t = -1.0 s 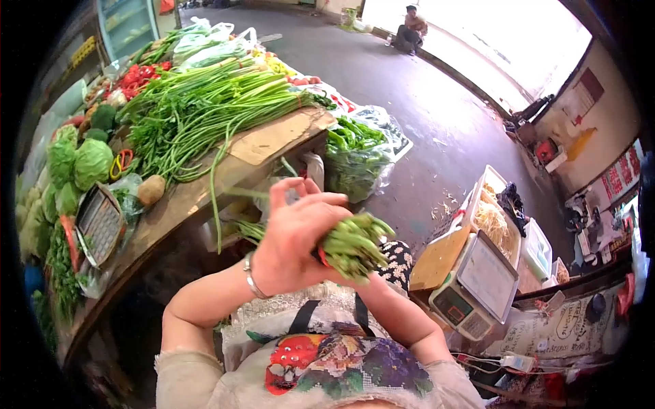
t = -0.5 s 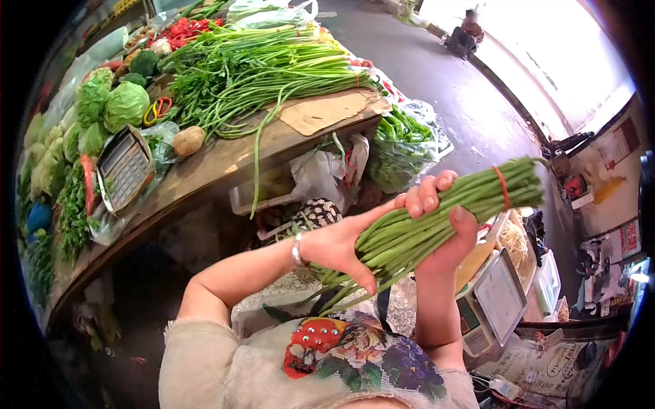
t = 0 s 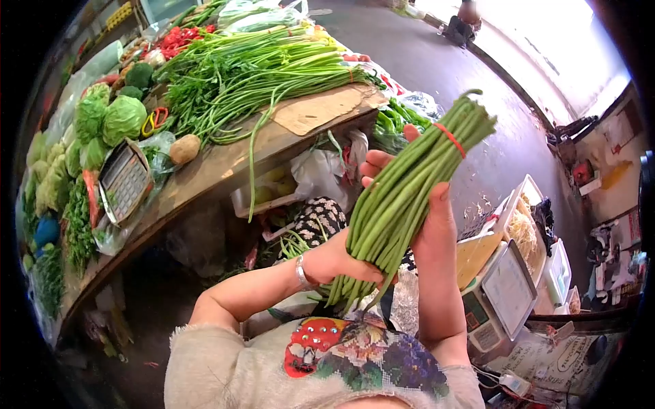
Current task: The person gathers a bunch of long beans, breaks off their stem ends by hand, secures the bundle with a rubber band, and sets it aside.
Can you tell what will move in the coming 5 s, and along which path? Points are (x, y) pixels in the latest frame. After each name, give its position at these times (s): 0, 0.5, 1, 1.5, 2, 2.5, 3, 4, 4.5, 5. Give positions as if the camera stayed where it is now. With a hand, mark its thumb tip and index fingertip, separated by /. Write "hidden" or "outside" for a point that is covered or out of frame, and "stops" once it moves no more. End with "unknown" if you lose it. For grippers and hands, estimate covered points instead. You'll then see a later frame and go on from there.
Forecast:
bundle of long green beans with red rubber band: (404, 199) (316, 134) (147, 20) (273, 106) (276, 111) (274, 114) (268, 120) stops
left hand: (381, 281)/(398, 243) (333, 235)/(352, 153) outside (308, 112)/(303, 92) (315, 107)/(314, 88) (295, 90)/(282, 83) (294, 94)/(285, 85) (389, 210)/(387, 206) (391, 226)/(392, 204) (391, 219)/(401, 217)
right hand: (446, 187)/(404, 139) (384, 217)/(376, 212) (385, 225)/(381, 222) (390, 225)/(385, 221) (388, 220)/(382, 217) (387, 214)/(383, 213) (387, 215)/(383, 213) (391, 220)/(387, 223) (456, 214)/(429, 189) (400, 222)/(391, 225)

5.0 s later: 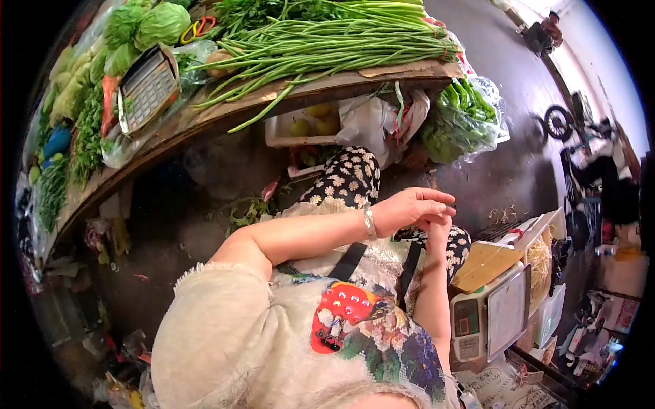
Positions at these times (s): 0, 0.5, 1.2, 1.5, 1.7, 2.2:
left hand: (442, 203)/(450, 203) (361, 204)/(363, 182) (355, 193)/(353, 163) unknown
right hand: (439, 204)/(429, 203) (416, 206)/(411, 204) stops

